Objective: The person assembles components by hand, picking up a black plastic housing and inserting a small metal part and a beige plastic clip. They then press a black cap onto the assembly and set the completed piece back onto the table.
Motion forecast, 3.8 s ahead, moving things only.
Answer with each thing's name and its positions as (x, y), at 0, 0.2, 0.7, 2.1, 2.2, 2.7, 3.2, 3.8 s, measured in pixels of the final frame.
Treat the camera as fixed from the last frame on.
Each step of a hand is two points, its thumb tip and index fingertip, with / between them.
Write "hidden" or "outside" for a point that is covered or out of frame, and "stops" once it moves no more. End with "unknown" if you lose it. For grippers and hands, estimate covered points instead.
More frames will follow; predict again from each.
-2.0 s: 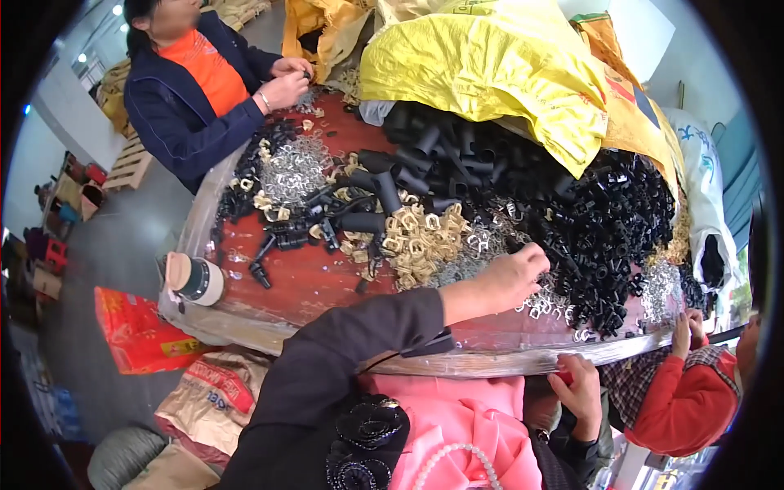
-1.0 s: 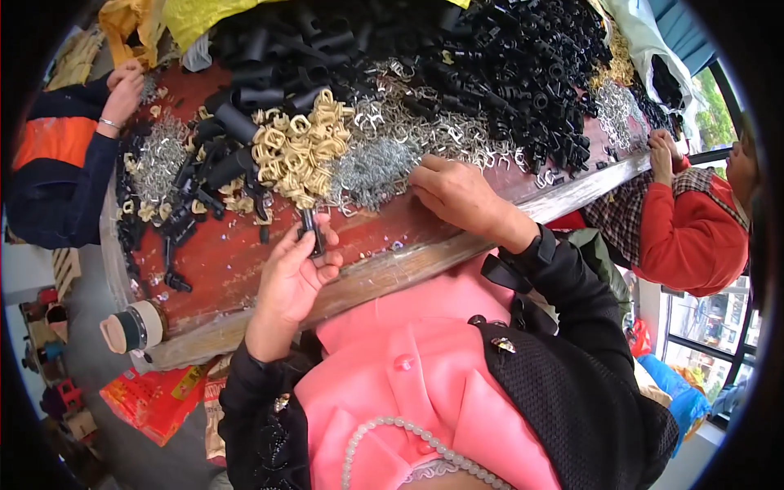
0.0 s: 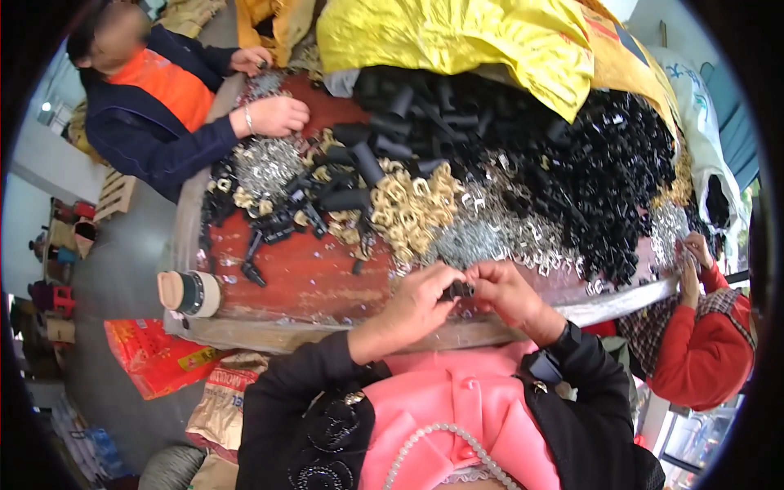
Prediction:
black plastic housing: (457, 290) (455, 290) (443, 279) (424, 275) (420, 274) (407, 274) (419, 266) (451, 292)
left hand: (454, 295)/(462, 277) (453, 294)/(460, 278) (455, 279)/(451, 272) (445, 279)/(439, 281) (441, 276)/(435, 279) (430, 272)/(426, 271) (438, 266)/(434, 271) (457, 276)/(463, 277)

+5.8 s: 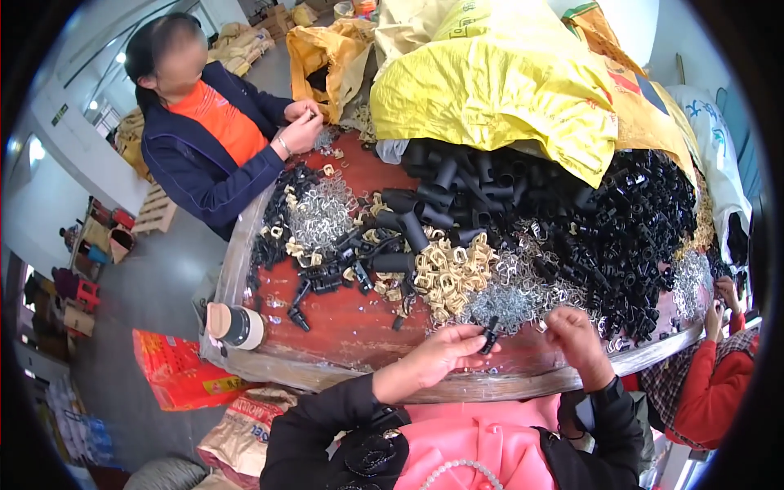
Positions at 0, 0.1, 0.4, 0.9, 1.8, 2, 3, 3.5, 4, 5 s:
black plastic housing: (489, 336) (505, 339) (505, 349) (502, 341) (492, 335) (496, 341) (503, 348) (501, 346) (503, 346) (414, 316)
U-shaped metal clip: hidden hidden hidden hidden (517, 339) (516, 343) (503, 360) (498, 355) (499, 357) hidden
left hand: (480, 338)/(493, 335) (491, 342)/(506, 337) (492, 350)/(510, 344) (489, 344)/(506, 342) (484, 340)/(494, 337) (486, 343)/(496, 339) (491, 349)/(502, 348) (488, 348)/(498, 349) (490, 349)/(503, 346) (410, 328)/(406, 305)
right hand: (555, 313)/(548, 324) (526, 331)/(519, 346) (515, 345)/(507, 363) (515, 337)/(508, 334) (524, 336)/(523, 342) (528, 332)/(525, 342) (514, 359)/(517, 355) (509, 353)/(510, 354) (510, 360)/(514, 354) (501, 374)/(508, 361)

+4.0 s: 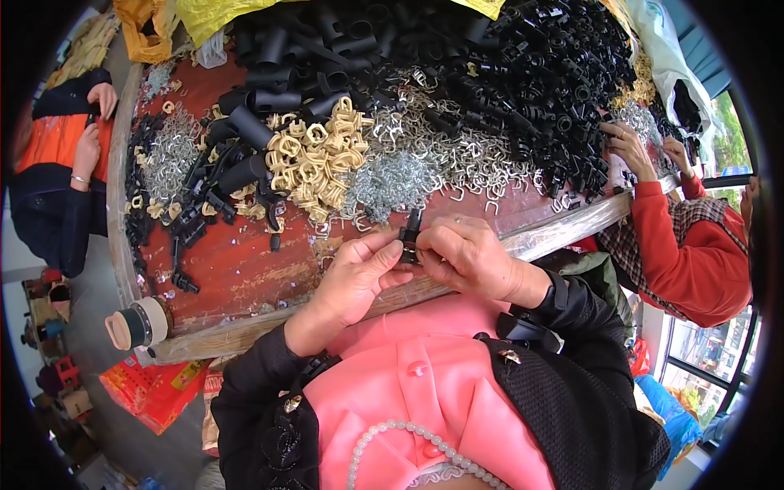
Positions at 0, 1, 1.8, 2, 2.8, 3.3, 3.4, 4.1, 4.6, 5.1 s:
black plastic housing: (410, 236) (289, 231) (384, 240) (375, 233) (390, 236) (292, 285) (291, 277) (325, 224) (333, 264) (298, 244)
beige plastic clip: hidden hidden (401, 255) (397, 258) (391, 246) (288, 295) (288, 284) (324, 234) (330, 270) (296, 253)
left hand: (394, 245)/(412, 235) (290, 247)/(276, 222) (364, 252)/(386, 234) (359, 249)/(383, 230) (372, 247)/(387, 234) (282, 290)/(294, 275) (282, 289)/(293, 277) (313, 237)/(327, 220) (320, 268)/(337, 257) (284, 251)/(309, 231)
right hand: (427, 252)/(427, 244) (421, 270)/(425, 252) (402, 271)/(402, 245) (409, 259)/(413, 246) (401, 244)/(404, 244) (412, 245)/(411, 225) (413, 251)/(411, 236) unknown

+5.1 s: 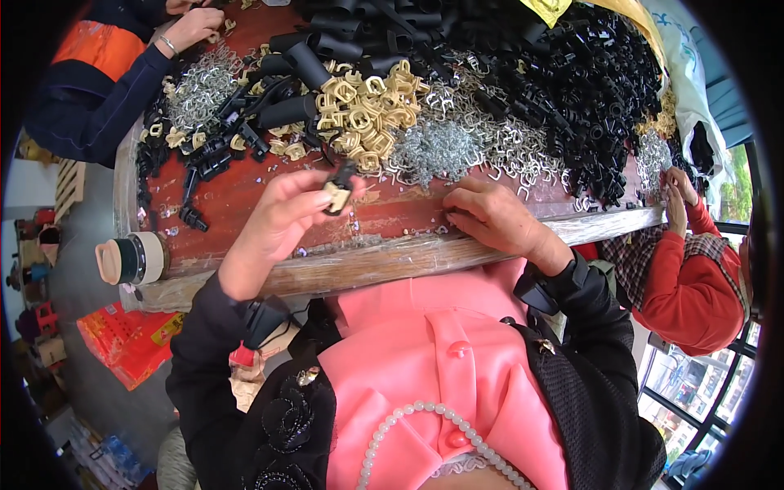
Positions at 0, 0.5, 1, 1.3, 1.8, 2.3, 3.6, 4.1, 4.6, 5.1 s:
black plastic housing: (339, 187) (310, 194) (348, 185) (359, 173) (368, 170) hidden (442, 178) (408, 170) (400, 169) (401, 174)
beige plastic clip: (336, 196) (309, 202) (348, 194) (359, 182) (367, 179) hidden (432, 185) (401, 179) (394, 179) (394, 183)
left hand: (326, 190)/(351, 177) (293, 202)/(315, 191) (334, 192)/(351, 183) (347, 181)/(365, 174) (359, 175)/(374, 169) unknown
right hand: (458, 217)/(453, 206) (385, 196)/(390, 190) (485, 138)/(484, 130) (467, 93)/(469, 84) (458, 93)/(462, 82) (463, 94)/(468, 84) (444, 196)/(446, 169) (489, 60)/(493, 51) (469, 55)/(479, 35) (483, 48)/(497, 38)

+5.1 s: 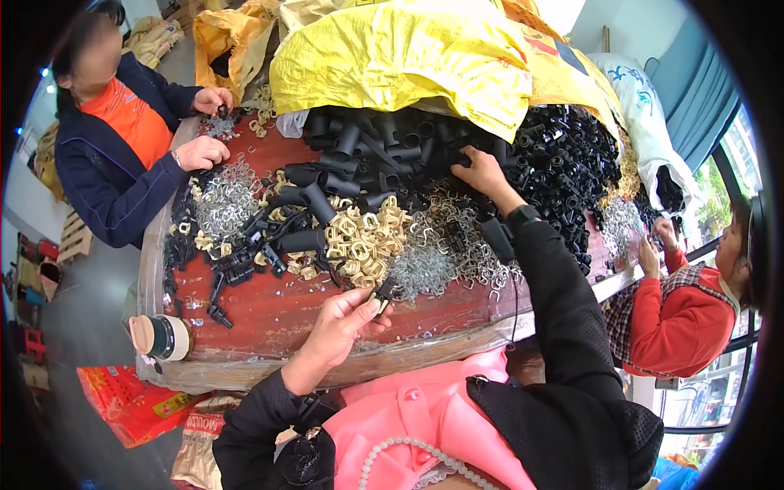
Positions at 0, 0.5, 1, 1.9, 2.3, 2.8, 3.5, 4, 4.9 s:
black plastic housing: (389, 291) (390, 294) (408, 290) (407, 321) hidden hidden hidden hidden hidden
beige plastic clip: (385, 298) (385, 301) (402, 298) (408, 318) hidden hidden hidden hidden hidden
black cylindrical cap with strap: (463, 159) (480, 206) (465, 261) (443, 319) (435, 321) (439, 323) (512, 323) (502, 314) (497, 316)
right hand: (453, 166)/(465, 154) (490, 206)/(495, 185) (470, 273)/(468, 240) (444, 344)/(428, 303) (433, 350)/(416, 299) (448, 359)/(411, 310) (508, 343)/(497, 321) (491, 327)/(504, 281) (468, 327)/(489, 308)

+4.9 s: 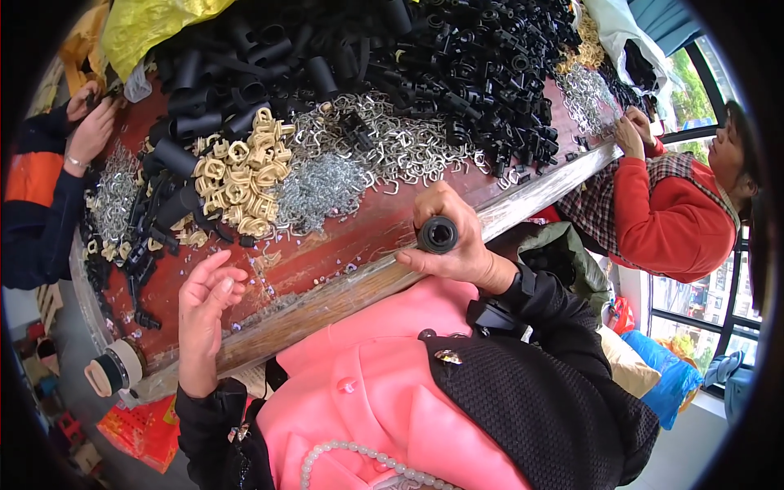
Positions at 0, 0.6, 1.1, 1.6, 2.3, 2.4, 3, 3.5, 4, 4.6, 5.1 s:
black cylindrical cap with strap: (437, 234) (434, 230) (417, 233) (422, 227) (411, 227) (412, 227) (567, 267) hidden hidden hidden hidden
black plastic housing: hidden hidden hidden hidden hidden hidden hidden (155, 263) (163, 277) (270, 278) (286, 268)
left hand: (228, 278)/(227, 252) (234, 281)/(233, 256) (243, 277)/(240, 255) (240, 274)/(239, 252) (240, 273)/(239, 252) (240, 274)/(238, 252) (159, 308)/(147, 289) (165, 273)/(153, 262) (165, 281)/(151, 265) (260, 282)/(273, 258) (311, 274)/(312, 243)
right hand: (400, 256)/(425, 225) (426, 261)/(420, 221) (408, 266)/(410, 228) (404, 257)/(405, 224) (395, 257)/(395, 224) (394, 256)/(395, 223) (566, 273)/(571, 261) (484, 234)/(481, 223) (365, 222)/(357, 217) (354, 228)/(343, 221) (333, 248)/(332, 241)

